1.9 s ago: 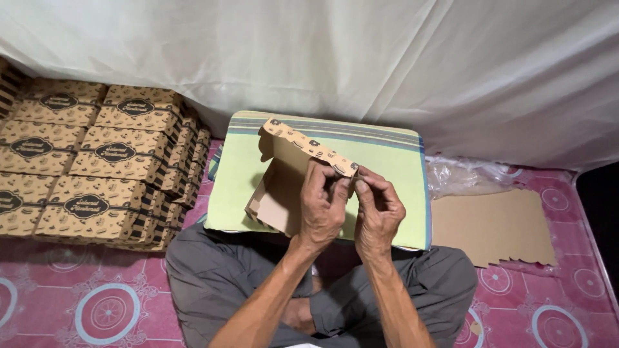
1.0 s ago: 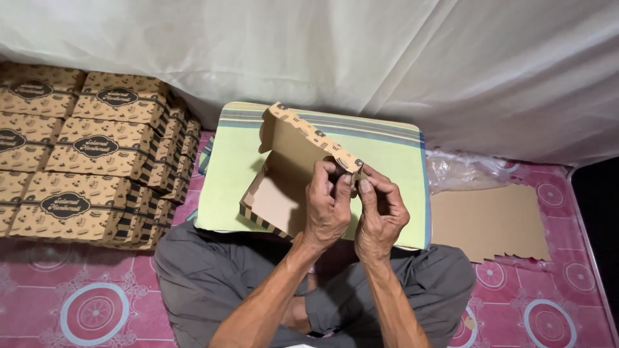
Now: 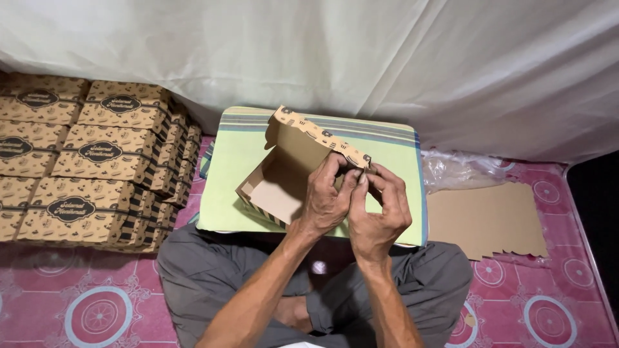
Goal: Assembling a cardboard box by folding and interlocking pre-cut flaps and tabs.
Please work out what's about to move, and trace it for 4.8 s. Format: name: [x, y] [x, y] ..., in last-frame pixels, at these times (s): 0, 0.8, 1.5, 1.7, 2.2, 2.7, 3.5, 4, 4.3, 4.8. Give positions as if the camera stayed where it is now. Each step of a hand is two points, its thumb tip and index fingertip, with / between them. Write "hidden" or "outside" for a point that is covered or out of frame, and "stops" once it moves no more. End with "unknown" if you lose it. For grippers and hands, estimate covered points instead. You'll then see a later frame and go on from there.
printed brown cardboard box: [298, 172] [294, 182] [292, 179] [292, 176] [300, 172] [329, 183] [341, 189] [331, 188] [320, 195] [315, 194]
left hand: [359, 170]/[356, 172] [353, 173]/[346, 172] [356, 169]/[350, 169] [350, 168]/[346, 170] [347, 164]/[345, 167] [355, 172]/[350, 166] [289, 162]/[289, 139] [291, 151]/[316, 128] [274, 179]/[293, 167] [263, 213]/[275, 194]
right hand: [365, 175]/[365, 175] [363, 177]/[363, 178] [361, 174]/[363, 172] [361, 178]/[373, 168] [358, 176]/[364, 163] [390, 156]/[391, 142] [396, 156]/[398, 138] [390, 163]/[387, 139] [368, 194]/[362, 181] [358, 227]/[348, 211]

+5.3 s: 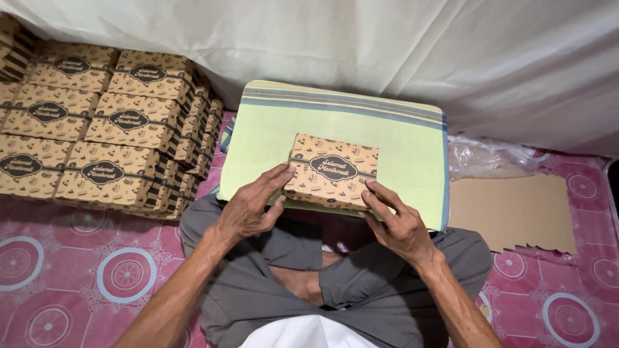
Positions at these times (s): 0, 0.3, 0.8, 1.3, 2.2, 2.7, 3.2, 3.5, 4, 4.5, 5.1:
left hand: [280, 195]/[292, 174] [281, 197]/[293, 171] [293, 202]/[297, 179] [322, 200]/[332, 194] [286, 170]/[282, 190] [287, 142]/[286, 162] [284, 141]/[281, 159] [318, 132]/[308, 116] [361, 131]/[355, 135] [363, 124]/[361, 130] [335, 131]/[331, 137]
right hand: [367, 209]/[361, 191] [356, 211]/[358, 192] [349, 203]/[339, 195] [342, 201]/[333, 193] [338, 200]/[337, 194] [337, 199]/[336, 192] [360, 182]/[358, 175] [369, 175]/[377, 158] [373, 159]/[372, 147] stops

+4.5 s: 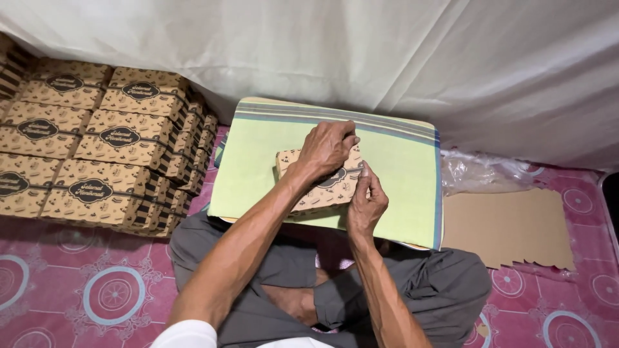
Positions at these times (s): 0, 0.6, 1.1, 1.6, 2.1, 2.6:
left hand: [354, 138]/[352, 143] [326, 145]/[323, 151] [309, 148]/[306, 155] [297, 148]/[293, 159] [284, 144]/[286, 148] [279, 182]/[281, 197]
right hand: [365, 173]/[363, 161] [367, 172]/[363, 161] [366, 171]/[363, 161] [366, 171]/[362, 160] [367, 172]/[361, 162] [354, 160]/[353, 155]

